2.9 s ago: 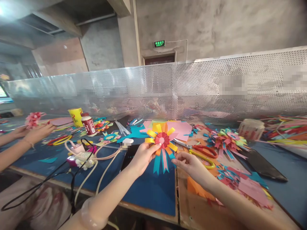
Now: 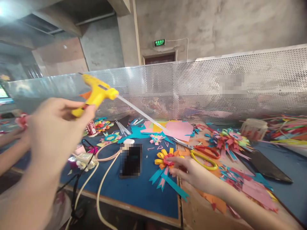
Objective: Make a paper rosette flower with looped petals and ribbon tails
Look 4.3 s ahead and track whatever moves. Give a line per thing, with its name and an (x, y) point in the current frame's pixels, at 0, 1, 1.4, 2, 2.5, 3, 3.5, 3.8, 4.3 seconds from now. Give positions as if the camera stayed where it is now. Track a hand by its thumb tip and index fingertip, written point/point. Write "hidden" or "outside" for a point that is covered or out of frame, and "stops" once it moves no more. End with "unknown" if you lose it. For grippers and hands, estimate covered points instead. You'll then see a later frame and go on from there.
yellow hot glue gun: (98, 91) (175, 156) (201, 178) (194, 180) (193, 181) (191, 181) (177, 178) (175, 178) (177, 141)
blue paper ribbon strip with notched end: (175, 186) (181, 193) (172, 203) (172, 205) (172, 204) (172, 205) (172, 208) (173, 209) (165, 215)
left hand: (94, 111)/(85, 107) (194, 222)/(183, 189) (172, 221)/(180, 210) (173, 220)/(179, 214) (173, 218)/(178, 214) (173, 220)/(179, 214) (171, 225)/(176, 221) (171, 224)/(174, 222) (161, 207)/(165, 197)

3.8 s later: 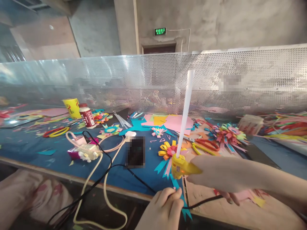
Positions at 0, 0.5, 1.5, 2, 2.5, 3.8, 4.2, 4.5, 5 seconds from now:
paper rosette with yellow looped petals: (172, 151) (172, 151) (172, 151) (172, 151) (172, 151) (161, 127) (164, 127) (170, 128) (178, 136)
yellow hot glue gun: (181, 167) (186, 132) (56, 114) (64, 124) (74, 136) stops
blue paper ribbon strip with notched end: (181, 195) (178, 201) (190, 172) (187, 170) (195, 158) hidden (193, 150) (193, 147) (196, 153)
left hand: (179, 208)/(181, 207) (174, 194)/(176, 184) (65, 118)/(62, 125) unknown
right hand: (192, 181)/(205, 188) (182, 136)/(179, 147) (194, 170)/(191, 180) (193, 170)/(191, 172) (196, 159)/(196, 164) unknown

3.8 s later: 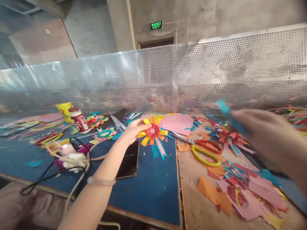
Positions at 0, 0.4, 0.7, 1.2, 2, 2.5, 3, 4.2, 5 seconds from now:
paper rosette with yellow looped petals: (153, 131) (155, 131) (161, 133) (171, 142) (172, 144) (173, 145) (176, 143) (174, 145) (178, 140)
blue paper ribbon strip with notched end: hidden (189, 157) (190, 153) (192, 162) (190, 164) (191, 165) (194, 162) (191, 163) (191, 165)
left hand: (152, 127)/(151, 122) (152, 125)/(152, 119) (158, 127)/(159, 121) (169, 134)/(168, 125) (171, 137)/(171, 126) (172, 137)/(171, 127) (176, 142)/(175, 133) (175, 147)/(176, 142) (179, 141)/(177, 138)

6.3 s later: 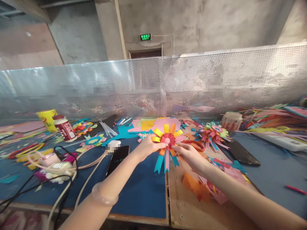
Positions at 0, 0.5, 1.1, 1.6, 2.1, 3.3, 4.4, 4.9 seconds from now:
paper rosette with yellow looped petals: (167, 141) (166, 139) (162, 134) (158, 129) (149, 121) (158, 127) stops
blue paper ribbon strip with notched end: (175, 160) (172, 157) (168, 154) (165, 147) (159, 137) (166, 144) stops
left hand: (169, 145)/(169, 141) (168, 143)/(168, 139) (162, 137)/(160, 131) (158, 132)/(157, 127) (147, 124)/(148, 121) (156, 130)/(156, 127) stops
right hand: (173, 145)/(169, 147) (168, 141)/(165, 144) (162, 137)/(159, 134) (158, 132)/(156, 130) (167, 135)/(167, 142) (166, 152)/(164, 156) (166, 150)/(167, 156) (169, 149)/(168, 154)

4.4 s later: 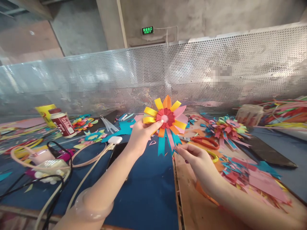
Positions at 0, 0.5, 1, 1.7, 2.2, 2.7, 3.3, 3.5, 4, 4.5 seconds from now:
left hand: (163, 123)/(162, 119) (163, 121)/(163, 118) (165, 123)/(164, 120) (168, 125)/(166, 122) (167, 125)/(165, 122) (168, 126)/(165, 126) (161, 121)/(160, 117) (163, 122)/(162, 118) (166, 123)/(165, 121) (169, 125)/(167, 123)
right hand: (176, 147)/(176, 155) (179, 146)/(177, 152) (176, 148)/(177, 155) (178, 148)/(177, 155) (179, 148)/(181, 156) (180, 149)/(186, 159) (181, 148)/(178, 151) (179, 146)/(178, 152) (177, 148)/(177, 153) (179, 149)/(178, 154)

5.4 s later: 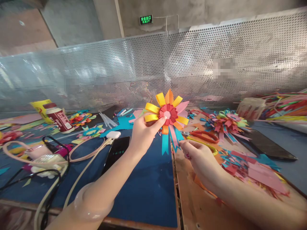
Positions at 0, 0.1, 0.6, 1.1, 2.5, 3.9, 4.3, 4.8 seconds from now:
paper rosette with yellow looped petals: (167, 115) (167, 115) (163, 112) (164, 112) (163, 112) (166, 114) (164, 110) (160, 114)
blue paper ribbon strip with notched end: (179, 135) (179, 135) (176, 132) (176, 133) (175, 133) (179, 134) (180, 129) (172, 136)
left hand: (166, 118)/(165, 117) (166, 117)/(165, 117) (162, 115)/(160, 114) (163, 115)/(162, 112) (162, 115)/(161, 113) (165, 117)/(162, 118) (163, 115)/(160, 115) (159, 116)/(157, 114)
right hand: (181, 142)/(185, 152) (180, 142)/(184, 152) (181, 140)/(178, 145) (177, 140)/(177, 147) (178, 141)/(178, 147) (182, 141)/(186, 151) (186, 136)/(186, 144) (182, 134)/(181, 140)

